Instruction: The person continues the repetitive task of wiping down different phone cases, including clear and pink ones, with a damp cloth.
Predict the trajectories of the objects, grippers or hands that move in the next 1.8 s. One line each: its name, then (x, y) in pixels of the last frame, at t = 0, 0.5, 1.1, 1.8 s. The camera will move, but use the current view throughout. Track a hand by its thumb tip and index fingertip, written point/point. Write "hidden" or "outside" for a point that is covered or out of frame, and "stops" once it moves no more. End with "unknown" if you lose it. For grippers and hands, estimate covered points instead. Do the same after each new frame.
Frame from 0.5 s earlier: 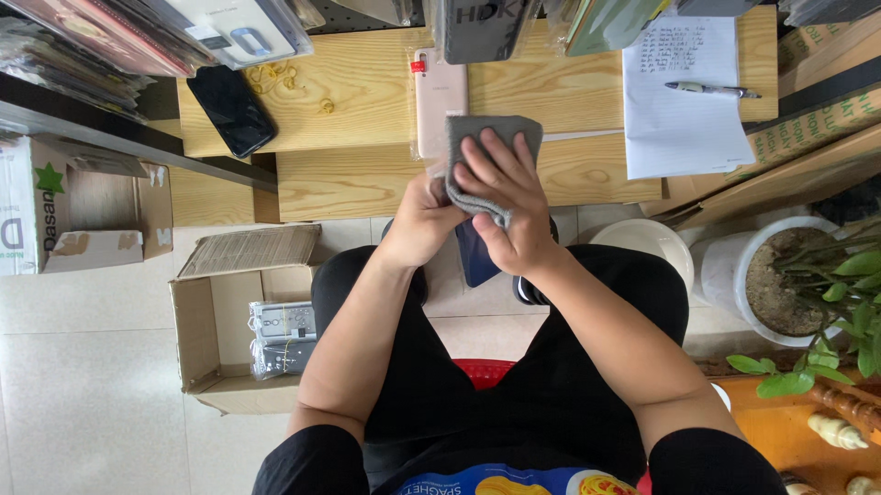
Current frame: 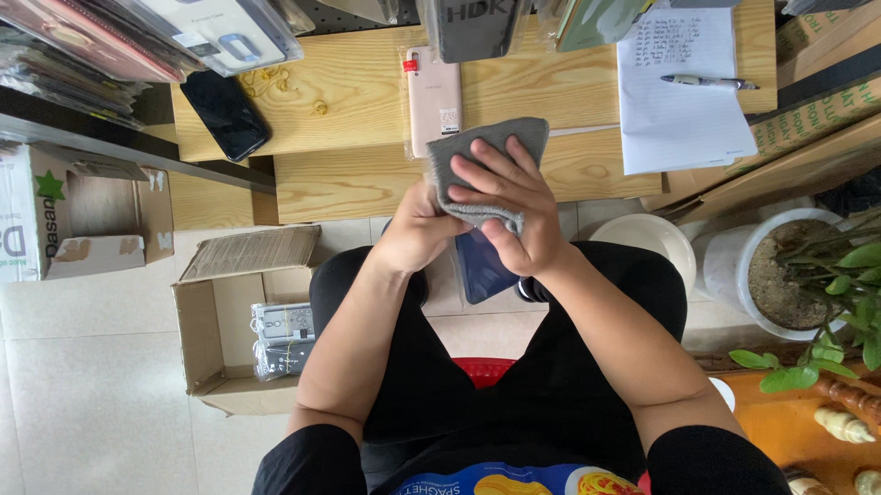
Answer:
grey cloth: (486, 168) (534, 156) (494, 149) (471, 172)
dark blue phone case in clear plastic sleeve: (479, 247) (463, 211) (481, 246) (473, 263)
left hand: (475, 233)/(476, 172) (455, 207)/(443, 124) (481, 230)/(481, 150) (481, 219)/(504, 176)
right hand: (485, 233)/(450, 197) (571, 158)/(547, 157) (496, 174)/(489, 123) (457, 249)/(423, 193)

